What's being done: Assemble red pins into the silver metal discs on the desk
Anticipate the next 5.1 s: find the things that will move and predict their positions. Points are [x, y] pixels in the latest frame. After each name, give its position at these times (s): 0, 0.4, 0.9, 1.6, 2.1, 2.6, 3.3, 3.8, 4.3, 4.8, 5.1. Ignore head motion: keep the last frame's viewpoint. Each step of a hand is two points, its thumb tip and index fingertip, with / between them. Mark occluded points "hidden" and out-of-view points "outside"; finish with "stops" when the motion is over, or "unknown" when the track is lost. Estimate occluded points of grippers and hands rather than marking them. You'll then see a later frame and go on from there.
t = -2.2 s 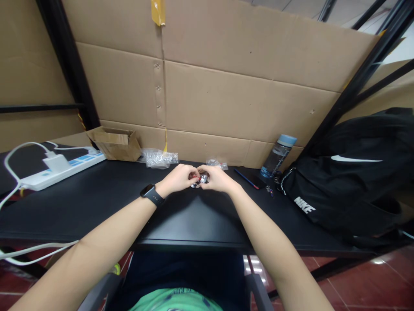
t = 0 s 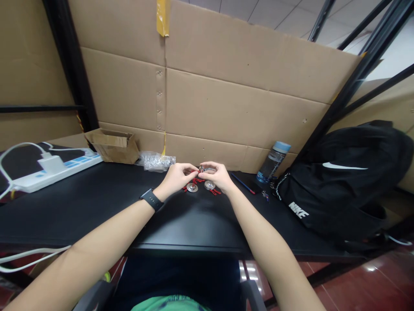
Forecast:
left hand: [199, 174]/[199, 173] [199, 172]/[198, 172] [199, 175]/[198, 174] [197, 168]/[194, 164] [199, 179]/[200, 179] [200, 176]/[197, 174] [196, 173]/[197, 174] [196, 173]/[197, 174] [195, 173]/[196, 175] [193, 174]/[193, 170] [195, 175]/[195, 171]

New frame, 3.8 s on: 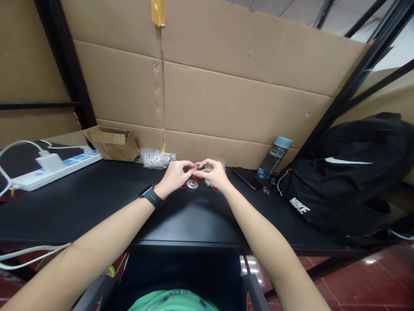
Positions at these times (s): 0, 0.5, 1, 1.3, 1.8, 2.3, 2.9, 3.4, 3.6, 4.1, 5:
silver metal disc: [197, 167] [196, 167] [196, 167] [197, 167] [196, 165] [195, 167] [195, 170] [196, 171] [196, 171] [197, 171] [196, 176]
silver metal disc: [198, 167] [197, 167] [197, 167] [198, 167] [197, 165] [197, 167] hidden hidden hidden [204, 173] [205, 173]
left hand: [196, 169]/[197, 170] [195, 169]/[196, 172] [193, 171]/[193, 166] [195, 171]/[195, 168] [194, 167]/[197, 166] [198, 168]/[197, 171] [195, 171]/[196, 172] [195, 171]/[196, 173] [195, 172]/[196, 174] [197, 169]/[200, 167] [199, 183]/[198, 178]
right hand: [195, 174]/[200, 169] [194, 176]/[199, 170] [194, 176]/[199, 170] [195, 174]/[200, 169] [195, 171]/[200, 167] [194, 175]/[197, 170] [199, 172]/[195, 172] [198, 174]/[195, 176] [198, 175]/[196, 177] [199, 175]/[199, 176] [200, 178]/[201, 178]

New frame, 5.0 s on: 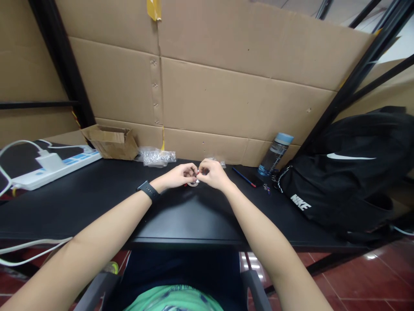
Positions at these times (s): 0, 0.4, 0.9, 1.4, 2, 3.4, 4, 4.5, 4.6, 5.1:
silver metal disc: [196, 174] [196, 176] [196, 177] [194, 181] [196, 187] [196, 173] [195, 177] [195, 176] [196, 176] [195, 181]
left hand: [199, 180]/[198, 176] [199, 179]/[198, 179] [197, 180]/[197, 181] [195, 185]/[196, 186] [197, 183]/[199, 184] [200, 172]/[201, 170] [199, 178]/[198, 176] [201, 174]/[200, 174] [201, 175]/[199, 175] [200, 177]/[198, 177]
right hand: [200, 175]/[201, 176] [197, 178]/[201, 178] [198, 179]/[201, 179] [197, 184]/[199, 184] [201, 172]/[202, 174] [201, 172]/[202, 173] [200, 176]/[200, 176] [200, 175]/[201, 176] [201, 176]/[201, 177] [200, 180]/[199, 179]

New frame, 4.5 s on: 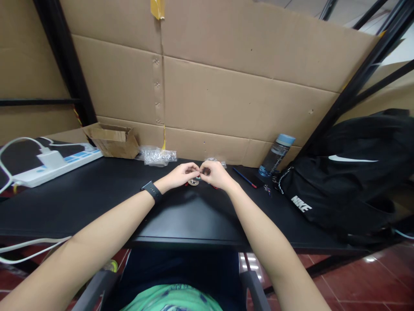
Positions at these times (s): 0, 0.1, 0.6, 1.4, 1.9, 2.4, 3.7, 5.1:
silver metal disc: [196, 175] [196, 176] [195, 181] [194, 186] [194, 192] [198, 191] [198, 201] [198, 201]
silver metal disc: [206, 171] [206, 171] [205, 174] [203, 181] [208, 179] [209, 177] [211, 178] [204, 175]
red pin: [200, 174] [199, 174] [198, 177] [195, 176] hidden hidden hidden [199, 183]
left hand: [201, 174]/[200, 174] [201, 174]/[200, 174] [200, 177]/[199, 177] [197, 184]/[200, 180] [194, 191]/[197, 190] [202, 188]/[201, 193] [192, 188]/[197, 190] [198, 185]/[199, 184]
right hand: [201, 175]/[201, 175] [201, 176]/[201, 176] [200, 180]/[200, 179] [198, 193]/[199, 188] [205, 187]/[201, 179] [210, 183]/[204, 179] [214, 187]/[207, 175] [201, 185]/[199, 177]

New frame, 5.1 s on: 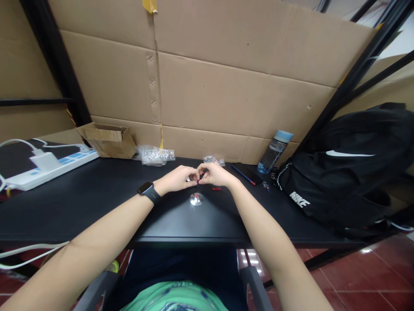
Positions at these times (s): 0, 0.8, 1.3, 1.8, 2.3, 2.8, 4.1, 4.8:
silver metal disc: [202, 174] [208, 174] [209, 175] [208, 175] [208, 175] [209, 174] [209, 174] [197, 164]
red pin: [198, 181] [198, 184] [199, 185] [197, 189] [200, 179] [198, 178] [198, 182] [194, 167]
left hand: [197, 183]/[198, 182] [197, 183]/[199, 184] [198, 183]/[197, 185] [196, 188]/[195, 189] [199, 178]/[198, 180] [197, 179]/[195, 180] [198, 183]/[198, 183] [195, 166]/[195, 166]
right hand: [200, 184]/[198, 176] [204, 181]/[205, 175] [208, 181]/[207, 177] [209, 182]/[206, 178] [209, 181]/[207, 177] [209, 181]/[207, 175] [208, 181]/[206, 176] [196, 170]/[198, 161]

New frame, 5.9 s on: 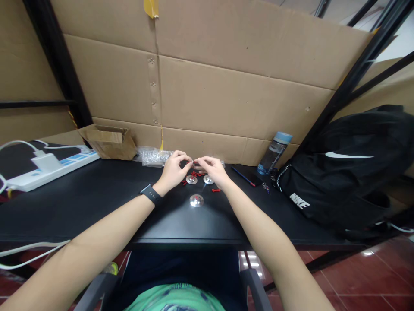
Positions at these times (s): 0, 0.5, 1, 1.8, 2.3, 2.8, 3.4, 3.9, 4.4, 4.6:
silver metal disc: [197, 200] [197, 200] [197, 200] [197, 202] [196, 203] [197, 177] [197, 165] stops
silver metal disc: [194, 164] [196, 165] [201, 171] [209, 198] [208, 201] [201, 174] [200, 164] stops
red pin: [192, 162] [195, 165] [198, 172] hidden hidden hidden hidden hidden hidden hidden
left hand: [191, 163]/[192, 163] [195, 165]/[195, 165] [200, 177]/[199, 176] [195, 205]/[199, 196] [199, 204]/[199, 203] [198, 178]/[197, 180] [198, 166]/[196, 167] stops
right hand: [198, 161]/[195, 163] [198, 166]/[198, 169] [200, 167]/[200, 171] [212, 192]/[212, 193] [210, 204]/[208, 200] [205, 173]/[203, 173] [199, 164]/[200, 162] [200, 165]/[197, 156] [200, 167]/[196, 158] [200, 167]/[196, 159]

